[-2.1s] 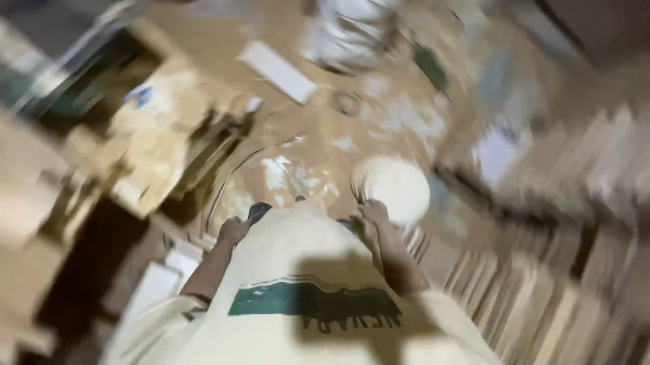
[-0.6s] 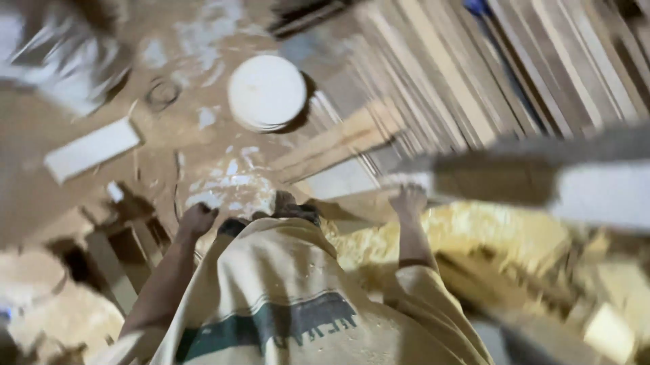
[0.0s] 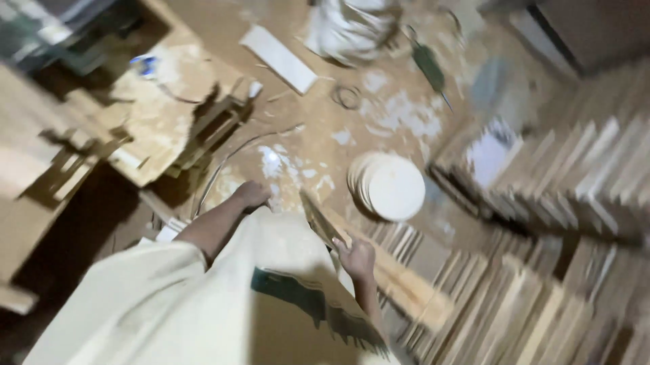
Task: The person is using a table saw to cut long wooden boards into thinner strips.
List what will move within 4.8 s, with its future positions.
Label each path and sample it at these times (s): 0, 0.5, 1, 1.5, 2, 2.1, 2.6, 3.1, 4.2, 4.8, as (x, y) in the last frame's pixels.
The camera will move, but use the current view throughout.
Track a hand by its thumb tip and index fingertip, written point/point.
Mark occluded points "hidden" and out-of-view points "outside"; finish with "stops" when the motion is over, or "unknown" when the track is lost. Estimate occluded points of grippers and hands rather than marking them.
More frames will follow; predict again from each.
wide pine board with a small dark knot: (323, 223) (267, 81) (283, 36) (264, 45) (255, 44) (248, 48) (204, 89) (194, 98) (172, 85) (150, 64)
left hand: (275, 198)/(268, 199) (280, 83)/(253, 74) (258, 30)/(236, 19) (198, 27)/(204, 22) (204, 30)/(207, 38) (211, 42)/(210, 57) (188, 101)/(194, 112) (178, 106)/(187, 113) (140, 83)/(150, 101) (116, 64)/(129, 78)
right hand: (333, 243)/(349, 240) (298, 189)/(307, 168) (330, 126)/(355, 83) (335, 133)/(347, 90) (328, 126)/(333, 93) (323, 127)/(327, 102) (300, 156)/(302, 140) (277, 161)/(283, 141) (241, 141)/(250, 122) (226, 120)/(238, 105)

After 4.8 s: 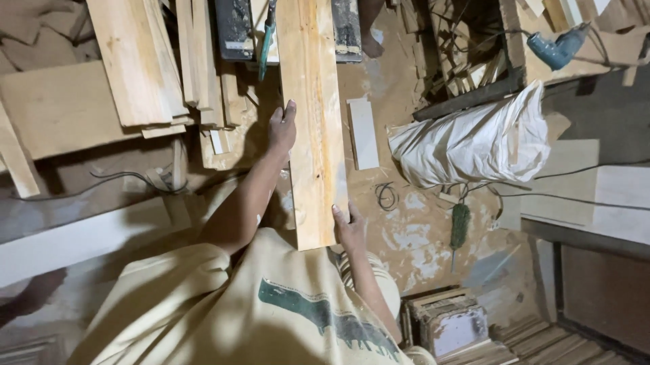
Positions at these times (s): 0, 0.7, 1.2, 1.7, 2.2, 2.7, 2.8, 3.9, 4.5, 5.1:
wide pine board with a small dark knot: (314, 122) (311, 104) (310, 91) (309, 87) (307, 80) (307, 70) (308, 65) (304, 28) (301, 14) (309, 13)
left hand: (292, 105)/(285, 110) (290, 72)/(277, 82) (291, 61)/(279, 78) (289, 70)/(278, 85) (292, 72)/(280, 87) (294, 79)/(290, 95) (296, 81)/(293, 96) (293, 52)/(290, 71) (291, 47)/(291, 68) (296, 77)/(296, 94)
right hand: (333, 204)/(346, 195) (328, 173)/(342, 164) (327, 158)/(341, 149) (325, 139)/(339, 130) (326, 121)/(340, 112) (324, 101)/(339, 94) (323, 96)/(338, 89) (317, 55)/(320, 73) (317, 47)/(322, 73) (319, 68)/(326, 84)

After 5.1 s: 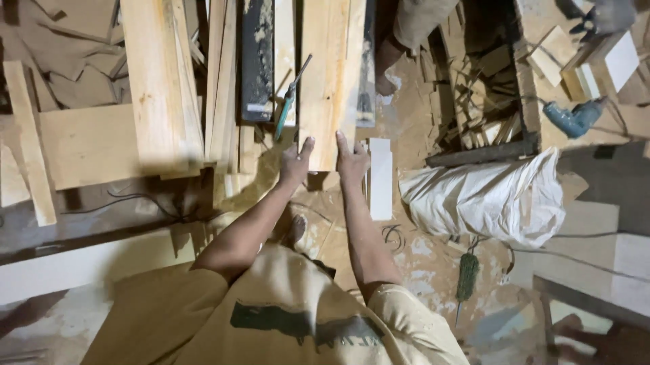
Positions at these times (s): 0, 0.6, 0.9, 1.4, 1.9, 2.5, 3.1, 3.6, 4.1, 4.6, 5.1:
wide pine board with a small dark knot: (330, 81) (400, 238) (435, 360) (401, 262) (333, 266) (328, 254) (327, 237) (327, 232) (327, 216) (326, 204) (326, 190)
left hand: (312, 137)/(311, 150) (372, 195)/(402, 205) (424, 305)/(428, 295) (402, 258)/(392, 254) (322, 212)/(308, 208) (314, 196)/(303, 193) (314, 175)/(296, 173) (327, 262)/(301, 253) (319, 241)/(302, 235) (321, 218)/(298, 212) (317, 196)/(304, 196)
right hand: (335, 132)/(340, 144) (386, 336)/(383, 347) outside (357, 328)/(369, 314) (342, 359)/(354, 333) (338, 342)/(353, 317) (340, 320)/(349, 298) (337, 295)/(351, 277) (338, 276)/(352, 258) (338, 260)/(352, 242) (338, 237)/(352, 221)

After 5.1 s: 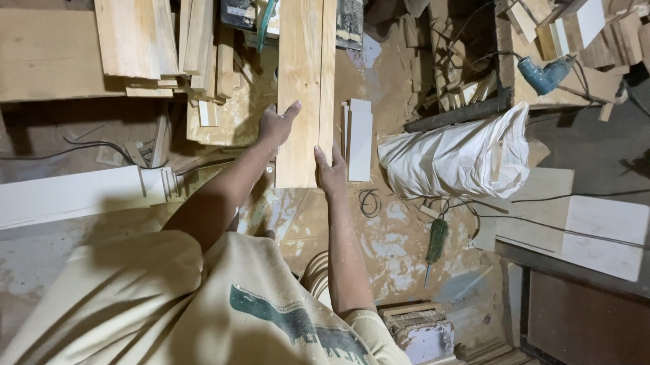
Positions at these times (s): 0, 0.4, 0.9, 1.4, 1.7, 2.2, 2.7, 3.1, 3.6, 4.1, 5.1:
wide pine board with a small dark knot: (306, 91) (307, 73) (302, 61) (275, 43) (124, 9) outside outside (140, 122) stops
thin pine strip: hidden hidden (337, 60) (391, 53) (366, 60) (323, 74) (203, 13) outside outside hidden hidden
left hand: (296, 105)/(282, 110) (295, 85)/(283, 91) (300, 104)/(275, 103) (267, 126)/(255, 118) (158, 9)/(119, 0) outside (109, 10)/(82, 4) (79, 71)/(72, 79) (187, 204)/(183, 201) (249, 208)/(240, 195) (256, 289)/(262, 274)
right hand: (317, 147)/(331, 136) (317, 125)/(331, 115) (312, 144)/(317, 145) (329, 193)/(336, 190) (312, 197)/(318, 202) (283, 200)/(295, 200) (168, 74)/(186, 81) (174, 101)/(212, 73) (311, 242)/(317, 240) (276, 303)/(284, 299) outside

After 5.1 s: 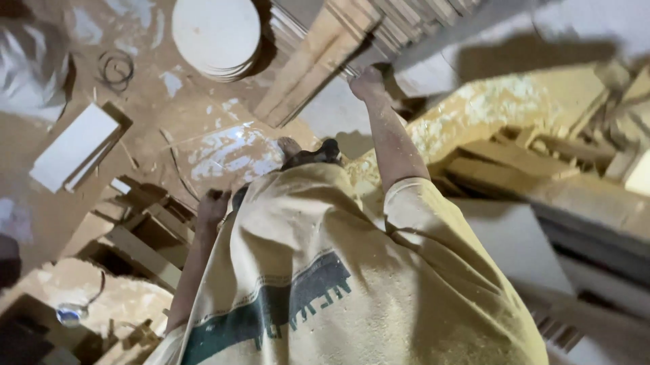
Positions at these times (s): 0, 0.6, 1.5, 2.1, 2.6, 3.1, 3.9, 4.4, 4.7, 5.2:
wide pine board with a reddish streak: (315, 63) (302, 63) (148, 203) outside outside outside outside outside outside (42, 285)
left hand: (234, 191)/(226, 189) (218, 227)/(216, 232) (153, 217)/(163, 218) outside outside outside outside outside outside (26, 359)/(29, 317)
right hand: (353, 75)/(358, 72) (328, 29)/(347, 10) (177, 183)/(161, 161) (109, 231)/(76, 221) (72, 210)/(38, 179) (89, 204)/(47, 176) (85, 210)/(25, 207) (93, 227)/(47, 249) (120, 246)/(65, 261) (103, 216)/(72, 195)

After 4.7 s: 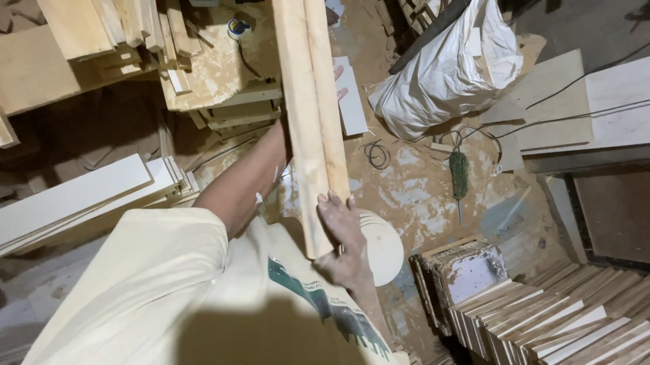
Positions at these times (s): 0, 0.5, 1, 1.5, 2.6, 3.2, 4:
wide pine board with a reddish streak: (313, 124) (296, 114) (277, 103) (269, 87) (251, 43) (247, 28) outside
left hand: (291, 52)/(314, 59) (250, 64)/(275, 69) (240, 67)/(247, 76) (247, 67)/(245, 78) (242, 73)/(241, 93) (240, 51)/(233, 69) (231, 17)/(224, 39)
right hand: (314, 267)/(319, 206) (322, 202)/(341, 179) (308, 182)/(321, 158) (298, 149)/(309, 137) (280, 95)/(293, 87) (273, 71)/(287, 67) (261, 37)/(277, 36)

